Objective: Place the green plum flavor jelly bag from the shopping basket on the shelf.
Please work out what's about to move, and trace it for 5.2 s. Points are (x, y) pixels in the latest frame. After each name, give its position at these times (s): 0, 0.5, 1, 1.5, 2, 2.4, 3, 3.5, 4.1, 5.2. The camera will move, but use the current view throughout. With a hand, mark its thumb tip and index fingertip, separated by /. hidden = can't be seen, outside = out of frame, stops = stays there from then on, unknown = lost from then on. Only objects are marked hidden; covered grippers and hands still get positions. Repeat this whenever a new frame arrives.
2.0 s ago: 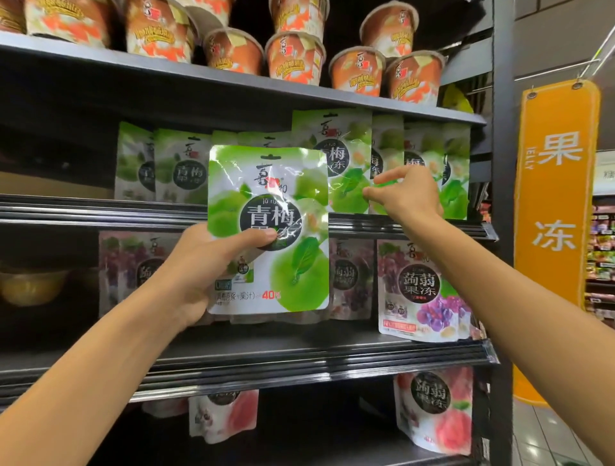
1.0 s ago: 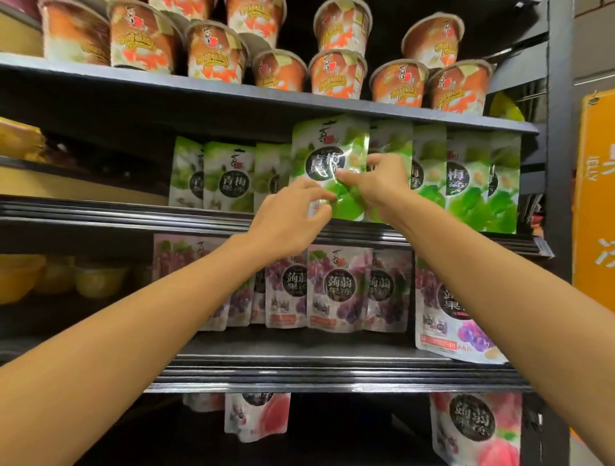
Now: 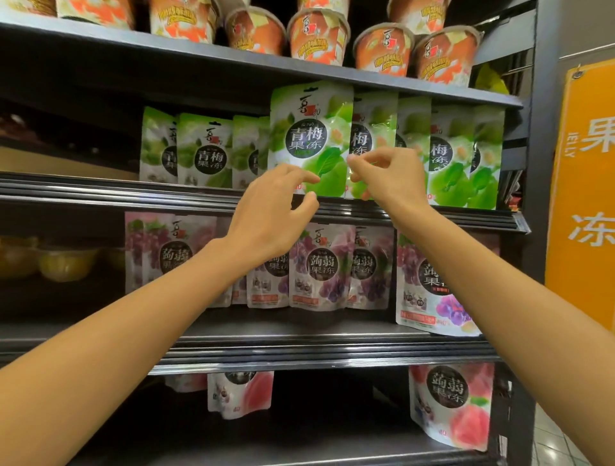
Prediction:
green plum jelly bag: hidden hidden hidden hidden hidden outside outside outside (233, 412) (249, 192)
green plum jelly bag: hidden hidden outside outside outside outside outside outside (98, 385) (150, 195)
left hand: (313, 188)/(319, 176) (220, 309)/(236, 313) outside outside unknown
right hand: (348, 157)/(349, 166) (300, 288)/(283, 293) outside outside outside outside outside outside (237, 457)/(260, 404) (253, 216)/(278, 193)

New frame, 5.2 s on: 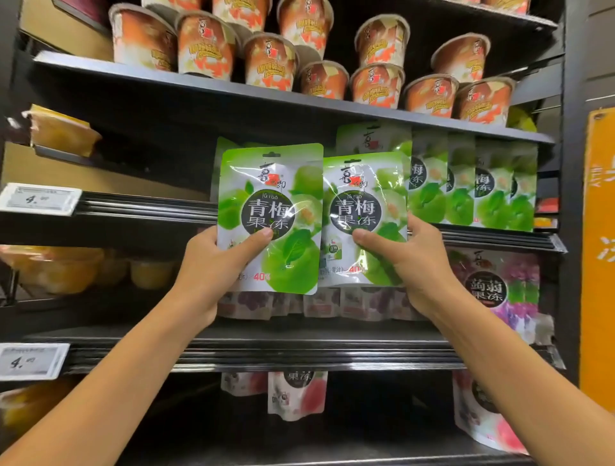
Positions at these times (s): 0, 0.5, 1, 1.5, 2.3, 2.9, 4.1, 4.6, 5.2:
green plum jelly bag: (363, 219) (345, 170) (325, 166) (332, 170) (345, 150) stops
green plum jelly bag: (270, 219) (256, 212) (246, 222) (254, 223) (281, 197) (290, 156) (286, 186) stops
left hand: (269, 231)/(264, 230) (257, 222)/(251, 221) (245, 235)/(241, 232) (251, 235)/(246, 231) (281, 205)/(275, 209) (283, 206)/(282, 174) (295, 222)/(298, 206) (267, 373)/(278, 377) outside
right hand: (353, 237)/(367, 218) (334, 168)/(353, 167) (313, 171)/(355, 158) (342, 186)/(358, 178) (288, 199)/(302, 194) (294, 155)/(311, 148) (314, 187)/(322, 187) (318, 303)/(316, 305) outside

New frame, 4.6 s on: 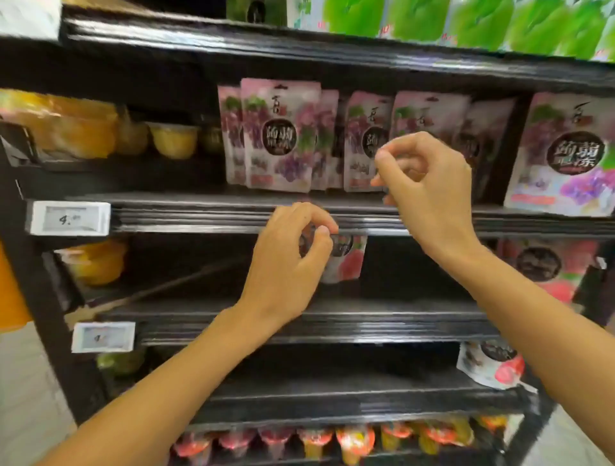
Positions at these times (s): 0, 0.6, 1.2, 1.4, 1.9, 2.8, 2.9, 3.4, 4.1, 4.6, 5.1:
green plum jelly bag: hidden outside outside outside outside outside outside outside (355, 243) outside outside
green plum jelly bag: hidden hidden outside outside outside outside outside outside (185, 271) (131, 81) (109, 35)
left hand: (323, 228)/(336, 232) outside outside outside outside outside outside outside (181, 283)/(182, 253) (125, 69)/(137, 68) (102, 24)/(116, 8)
right hand: (383, 152)/(379, 156) outside outside outside outside outside outside outside (351, 291)/(361, 259) (327, 3)/(348, 2) outside

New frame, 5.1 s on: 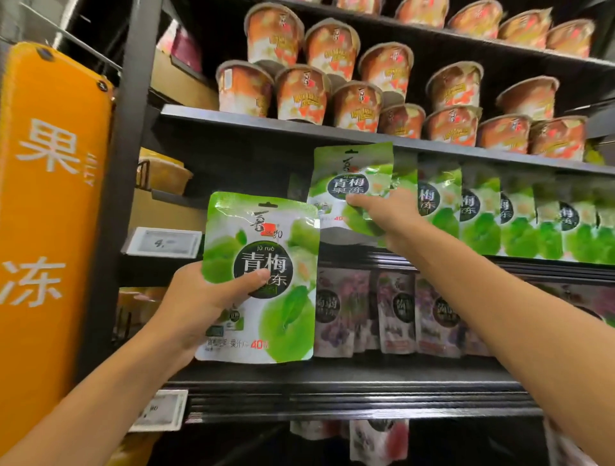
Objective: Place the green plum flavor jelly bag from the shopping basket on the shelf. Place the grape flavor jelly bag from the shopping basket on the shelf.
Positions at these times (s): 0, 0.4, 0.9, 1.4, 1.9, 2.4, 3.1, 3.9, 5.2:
green plum jelly bag: (352, 190) (342, 190) (342, 189) (340, 189) (341, 174) stops
green plum jelly bag: (259, 278) (268, 282) (283, 282) (287, 282) (287, 268) (298, 229) (293, 184) (291, 198) (291, 198)
left hand: (266, 279)/(263, 259) (274, 280)/(272, 263) (289, 280)/(285, 264) (293, 280)/(289, 264) (294, 261)/(288, 256) (281, 201)/(275, 217) (295, 234)/(290, 205) (295, 250)/(286, 216) outside
right hand: (340, 198)/(360, 200) (338, 201)/(361, 202) (338, 203)/(365, 203) (348, 212)/(371, 203) (372, 213)/(375, 212) (319, 238)/(319, 236) (288, 193)/(309, 197) (314, 220)/(323, 213) outside

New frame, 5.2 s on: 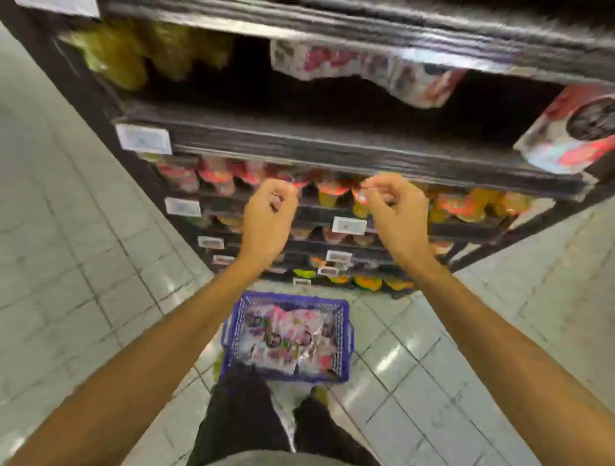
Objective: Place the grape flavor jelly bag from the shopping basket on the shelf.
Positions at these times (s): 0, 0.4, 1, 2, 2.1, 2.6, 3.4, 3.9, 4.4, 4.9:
pink grape jelly bag: (306, 338) (306, 338) (306, 336) (313, 344) (316, 344) (357, 273) outside hidden hidden hidden
pink grape jelly bag: (274, 344) (274, 344) (276, 346) (294, 349) (294, 346) (294, 263) outside outside outside outside
left hand: (291, 193)/(295, 196) (276, 318)/(280, 316) (270, 349)/(264, 343) (297, 350)/(291, 348) (298, 348)/(290, 342) (297, 267)/(291, 263) (476, 12)/(446, 13) outside outside outside
right hand: (368, 188)/(362, 187) (343, 311)/(341, 315) (293, 351)/(296, 358) (308, 353)/(308, 347) (311, 348)/(311, 344) (361, 285)/(352, 280) outside outside unknown

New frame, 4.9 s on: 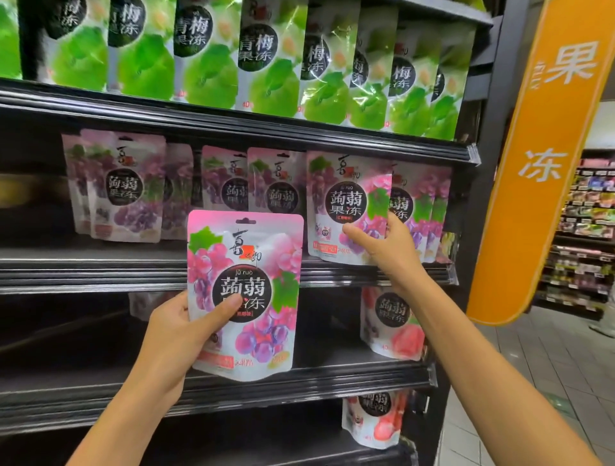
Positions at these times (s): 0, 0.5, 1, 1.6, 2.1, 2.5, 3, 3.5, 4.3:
pink grape jelly bag: (348, 207) (358, 208) (389, 208) (389, 208) (389, 208) (389, 208) (389, 208) hidden hidden
pink grape jelly bag: (244, 294) (262, 287) (273, 283) (317, 228) (319, 205) (324, 205) (324, 205) hidden hidden
left hand: (241, 303)/(235, 292) (254, 293)/(251, 286) (266, 288)/(263, 281) (282, 216)/(267, 219) (317, 268)/(317, 241) (323, 277)/(318, 245) (318, 297)/(318, 268) outside outside
right hand: (341, 228)/(359, 217) (352, 246)/(387, 257) (359, 244)/(391, 228) (325, 254)/(329, 243) (323, 229)/(333, 220) (347, 245)/(356, 239) (357, 259)/(359, 251) outside outside

